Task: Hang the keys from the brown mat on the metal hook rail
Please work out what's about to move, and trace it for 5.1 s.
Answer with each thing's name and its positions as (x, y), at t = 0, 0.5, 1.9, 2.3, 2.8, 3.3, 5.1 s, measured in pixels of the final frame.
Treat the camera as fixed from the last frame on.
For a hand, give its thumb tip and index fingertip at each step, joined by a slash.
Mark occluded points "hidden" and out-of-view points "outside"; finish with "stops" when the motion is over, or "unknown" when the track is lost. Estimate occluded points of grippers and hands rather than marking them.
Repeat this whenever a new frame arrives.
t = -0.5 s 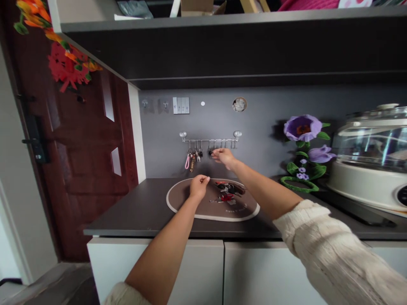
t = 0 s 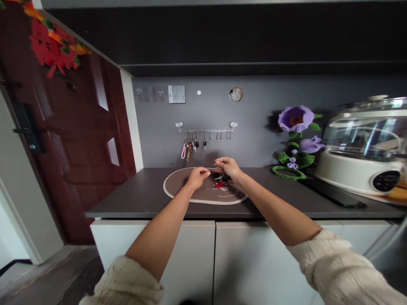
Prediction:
key bunch with red tag: (219, 185) (219, 185) (214, 178) (215, 176) (217, 176) (215, 169) (211, 146)
left hand: (210, 173)/(211, 173) (214, 181)/(216, 180) (210, 168)/(208, 169) (211, 167)/(209, 167) (213, 167)/(211, 167) (207, 164)/(207, 167) (207, 166)/(208, 171)
right hand: (216, 162)/(215, 162) (221, 174)/(219, 174) (218, 172)/(217, 172) (216, 171)/(214, 170) (216, 169)/(215, 170) (217, 162)/(217, 163) (213, 141)/(213, 141)

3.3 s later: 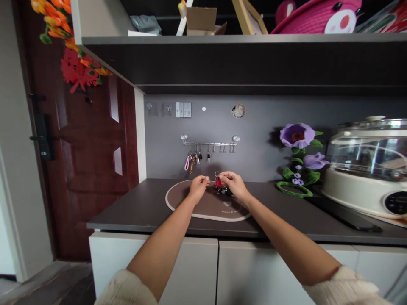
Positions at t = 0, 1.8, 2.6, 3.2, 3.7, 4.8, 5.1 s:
key bunch with red tag: (218, 183) (214, 159) stops
right hand: (220, 175)/(219, 176) (215, 154)/(216, 154) (217, 158)/(217, 158) (219, 178)/(219, 179) (220, 193)/(218, 193) (216, 193)/(214, 194) (218, 186)/(217, 185)

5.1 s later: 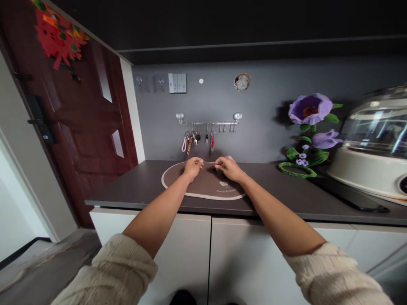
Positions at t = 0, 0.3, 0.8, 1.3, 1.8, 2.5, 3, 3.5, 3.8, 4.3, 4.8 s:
small silver key set: (216, 167) (215, 167) (213, 164) (211, 163) (211, 164) (215, 156) (219, 136) stops
left hand: (202, 161)/(203, 162) (211, 165)/(212, 164) (214, 167)/(215, 168) (209, 161)/(210, 161) (210, 161)/(212, 161) (208, 160)/(209, 161) (208, 163)/(209, 166) stops
right hand: (215, 166)/(215, 166) (216, 162)/(218, 161) (218, 157)/(220, 156) (217, 160)/(219, 157) (213, 163)/(214, 165) (217, 152)/(219, 154) (223, 133)/(223, 134) (223, 132)/(222, 132) (223, 134)/(223, 135) (223, 135)/(224, 136) (224, 142)/(223, 143)

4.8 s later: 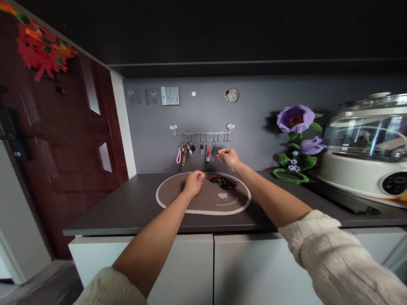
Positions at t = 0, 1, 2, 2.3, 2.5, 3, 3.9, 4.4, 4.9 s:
key bunch with brown leather fob: (224, 183) (224, 183) (217, 182) (216, 182) (213, 179) (214, 178) (219, 160) (222, 150) (220, 150)
left hand: (204, 175)/(205, 178) (204, 176)/(205, 177) (211, 177)/(213, 177) (212, 177)/(212, 178) (211, 174)/(210, 175) stops
right hand: (219, 152)/(218, 153) (220, 180)/(219, 180) (214, 174)/(213, 173) (214, 174)/(214, 172) (213, 174)/(214, 174) (215, 171)/(216, 173) (220, 148)/(221, 151) (223, 142)/(223, 142) (223, 142)/(223, 141)

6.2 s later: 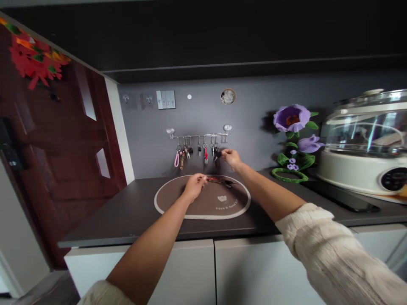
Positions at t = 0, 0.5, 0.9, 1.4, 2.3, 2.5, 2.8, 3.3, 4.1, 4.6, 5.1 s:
key bunch with black fob: (228, 183) (228, 183) (228, 183) (222, 182) (220, 180) (219, 178) (220, 177) (224, 162) (223, 152) stops
left hand: (207, 177)/(208, 180) (209, 179)/(210, 180) (214, 178)/(216, 178) (214, 178)/(215, 178) (216, 174)/(217, 176) (215, 173)/(216, 175) (215, 172)/(216, 173) (214, 172)/(215, 175) (213, 173)/(214, 176) (209, 172)/(211, 174) (207, 172)/(208, 174)
right hand: (222, 152)/(221, 153) (225, 173)/(224, 174) (225, 180)/(224, 180) (223, 180)/(223, 180) (219, 171)/(219, 171) (219, 172)/(220, 173) (220, 172)/(222, 173) (225, 156)/(227, 159) (225, 144)/(224, 143) (225, 148)/(225, 147) (226, 151)/(227, 152)

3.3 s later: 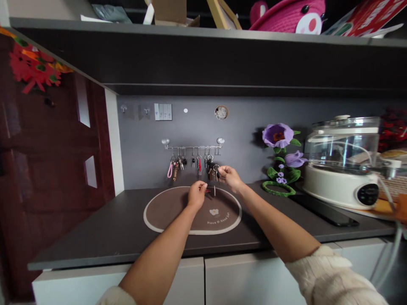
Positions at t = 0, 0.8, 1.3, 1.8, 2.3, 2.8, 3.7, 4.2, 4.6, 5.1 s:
key bunch with black fob: (216, 175) (216, 164) stops
keys with thin red loop: (209, 192) (209, 192) (209, 192) (209, 192) (209, 192) (209, 192) (201, 190) (203, 190) (204, 189) (208, 184)
left hand: (206, 184)/(207, 187) (205, 184)/(206, 187) (202, 184)/(203, 186) (199, 184)/(201, 186) (194, 184)/(195, 184) (195, 189)/(197, 188) (195, 189)/(198, 188) (199, 183)/(200, 182) (202, 183)/(203, 183) (202, 181)/(201, 181)
right hand: (217, 168)/(219, 171) (217, 156)/(217, 155) (217, 160)/(218, 159) (218, 163)/(220, 163) (212, 181)/(211, 180) (205, 193)/(206, 193) (205, 188)/(205, 189) (205, 183)/(206, 184) (205, 181)/(205, 183) (209, 179)/(210, 181)

